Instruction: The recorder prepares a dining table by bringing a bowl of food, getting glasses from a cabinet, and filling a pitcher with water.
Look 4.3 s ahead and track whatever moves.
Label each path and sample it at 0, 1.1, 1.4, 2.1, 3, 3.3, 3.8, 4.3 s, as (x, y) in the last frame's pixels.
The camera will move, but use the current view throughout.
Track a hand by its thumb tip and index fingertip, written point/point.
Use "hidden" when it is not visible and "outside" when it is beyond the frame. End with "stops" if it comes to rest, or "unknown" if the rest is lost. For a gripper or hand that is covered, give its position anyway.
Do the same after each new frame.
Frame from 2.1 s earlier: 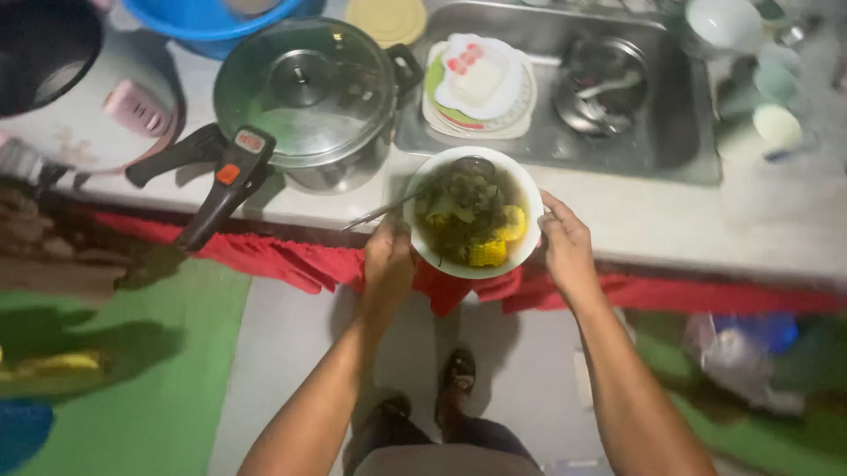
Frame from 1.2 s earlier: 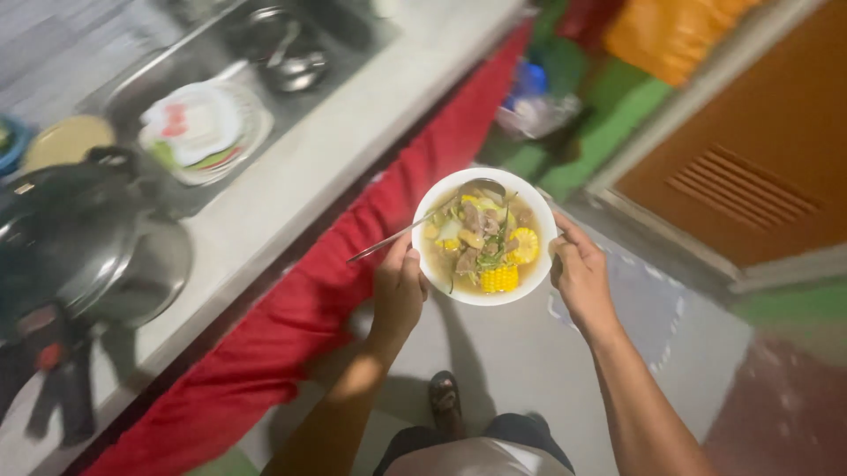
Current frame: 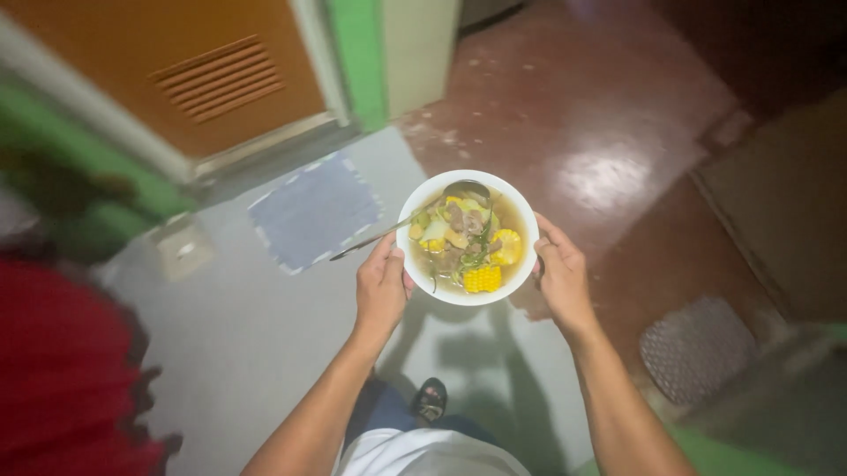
white bowl of soup with ladle: (467, 238) (678, 156) (727, 118) (813, 18) outside outside outside outside
left hand: (399, 251)/(410, 225) (633, 116)/(648, 114) (688, 77)/(700, 76) outside outside outside outside outside
right hand: (538, 241)/(525, 218) (729, 194)/(733, 177) (782, 154)/(784, 141) outside outside outside outside outside

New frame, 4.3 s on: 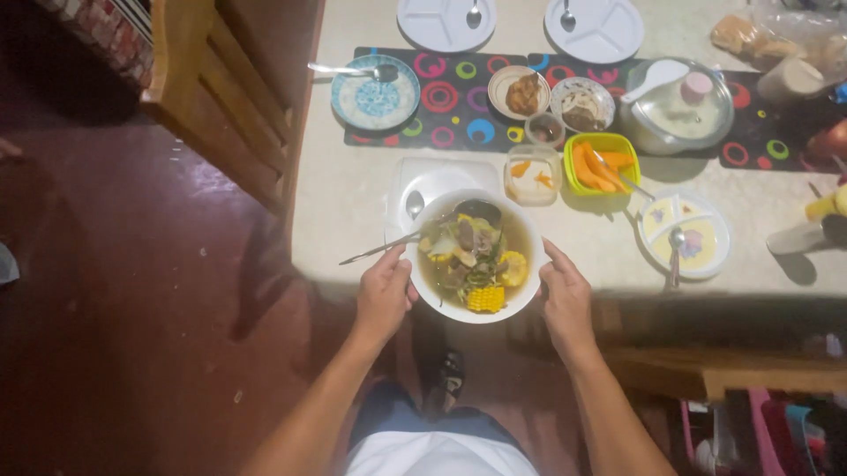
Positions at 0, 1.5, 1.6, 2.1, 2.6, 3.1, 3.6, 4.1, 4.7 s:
white bowl of soup with ladle: (475, 255) (490, 104) (493, 102) (489, 97) (487, 97) (489, 96) (480, 84) stops
left hand: (407, 262)/(411, 244) (434, 160)/(438, 151) (436, 157)/(439, 149) (435, 152)/(441, 145) (436, 149)/(441, 141) (436, 148)/(444, 140) (420, 153)/(426, 142) (494, 156)/(490, 151) (751, 365)/(758, 357)
right hand: (544, 266)/(539, 242) (536, 182)/(532, 167) (537, 180)/(532, 164) (532, 172)/(526, 157) (531, 170)/(526, 156) (533, 168)/(527, 153) (525, 169)/(528, 156) (537, 168)/(537, 174) (776, 399)/(766, 398)

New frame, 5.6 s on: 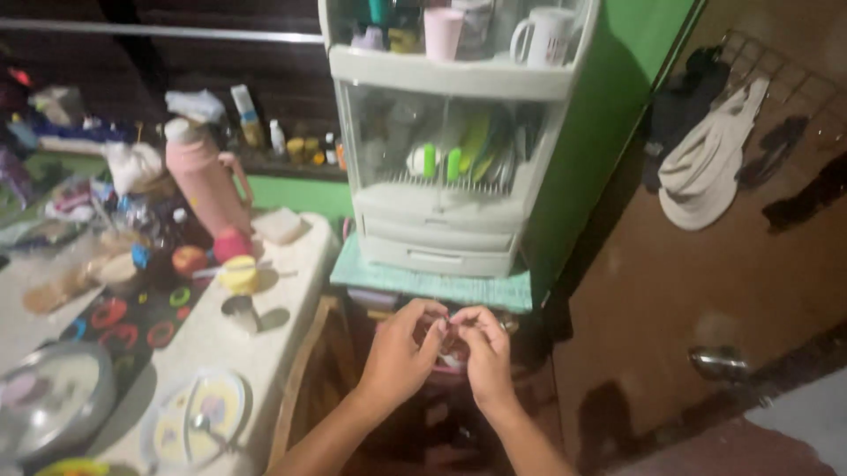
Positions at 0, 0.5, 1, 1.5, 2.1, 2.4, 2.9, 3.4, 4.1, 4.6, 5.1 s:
clear drinking glass: hidden (522, 26) (522, 26) (522, 26) (520, 38) (520, 43) (518, 45) (523, 44) (562, 115) (601, 107) (592, 98)
clear drinking glass: hidden (554, 22) (554, 22) (554, 22) (554, 22) (554, 22) (554, 22) (554, 22) (554, 22) (554, 22) (592, 24)
left hand: (442, 324)/(441, 313) (459, 202)/(457, 194) (518, 126)/(517, 117) (522, 66)/(517, 52) (519, 43)/(514, 24) (522, 46)/(511, 27) (527, 60)/(517, 27) (526, 71)/(519, 15) (526, 98)/(530, 71) (585, 29)/(572, 18) (596, 29)/(577, 28)
right hand: (463, 325)/(455, 322) (482, 201)/(476, 197) (533, 124)/(531, 115) (535, 92)/(532, 79) (514, 84)/(517, 80) (518, 80)/(519, 65) (526, 81)/(530, 62) (545, 75)/(536, 73) (578, 105)/(549, 110) (616, 98)/(585, 104) (603, 92)/(579, 99)

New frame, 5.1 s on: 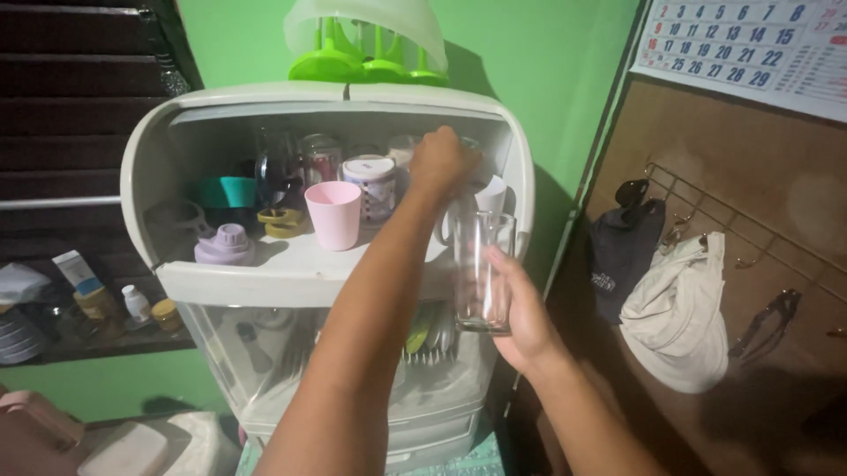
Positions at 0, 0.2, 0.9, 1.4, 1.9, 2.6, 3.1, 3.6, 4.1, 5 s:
clear drinking glass: (483, 272) (490, 266) (517, 298) outside hidden hidden hidden hidden hidden hidden
clear drinking glass: (467, 161) (462, 162) (458, 176) (316, 475) hidden hidden hidden hidden hidden hidden
left hand: (477, 156)/(456, 153) (473, 157)/(443, 147) (456, 203)/(398, 166) outside unknown
right hand: (498, 253)/(468, 256) (502, 247)/(473, 249) (522, 276)/(483, 270) (492, 462)/(428, 426) outside unknown

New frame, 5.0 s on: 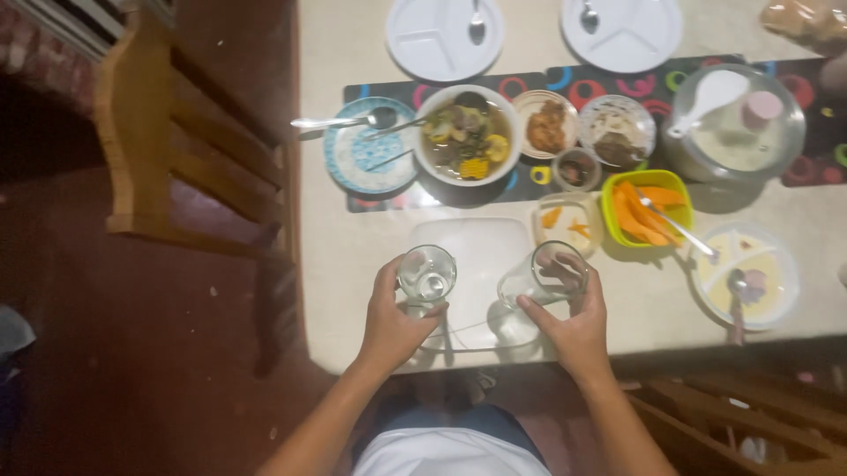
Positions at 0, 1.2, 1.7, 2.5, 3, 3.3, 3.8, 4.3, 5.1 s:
clear drinking glass: (540, 280) (384, 184) (395, 181) stops
clear drinking glass: (427, 279) (335, 216) (358, 231) outside outside outside outside outside outside
small stainless steel cup: outside outside outside outside outside outside outside outside (784, 112)
left hand: (444, 307)/(412, 256) (374, 260)/(342, 220) (390, 275)/(358, 231) (643, 239)/(637, 169) (790, 206)/(799, 130) (800, 198)/(817, 123) (787, 195)/(793, 129) (774, 201)/(770, 136) (720, 212)/(704, 151)
right hand: (520, 302)/(557, 256) (390, 213)/(410, 169) (409, 227)/(423, 172) (663, 240)/(703, 163) (827, 201)/outside (825, 191)/outside outside outside (770, 128)/(805, 76)

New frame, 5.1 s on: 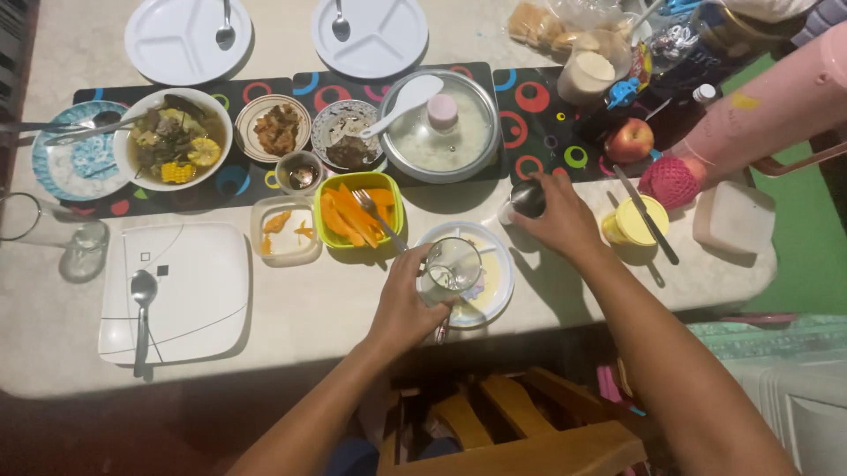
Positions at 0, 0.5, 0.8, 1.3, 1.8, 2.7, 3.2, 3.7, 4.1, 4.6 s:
clear drinking glass: (449, 271) (287, 213) (24, 132) outside outside outside outside stops
small stainless steel cup: (521, 204) (510, 159) stops
left hand: (452, 301)/(431, 247) (435, 265)/(418, 207) (398, 224)/(380, 161) (388, 178)/(380, 116) (439, 91)/(440, 55) (443, 96)/(442, 89) (436, 89)/(437, 74) (465, 101)/(453, 102) (572, 145)/(556, 148) outside
right hand: (511, 218)/(534, 174) (467, 242)/(466, 191) (401, 225)/(419, 153) (376, 168)/(409, 104) (458, 78)/(492, 43) (462, 77)/(495, 52) (479, 79)/(518, 32) (489, 89)/(497, 67) (575, 147)/(569, 158) outside

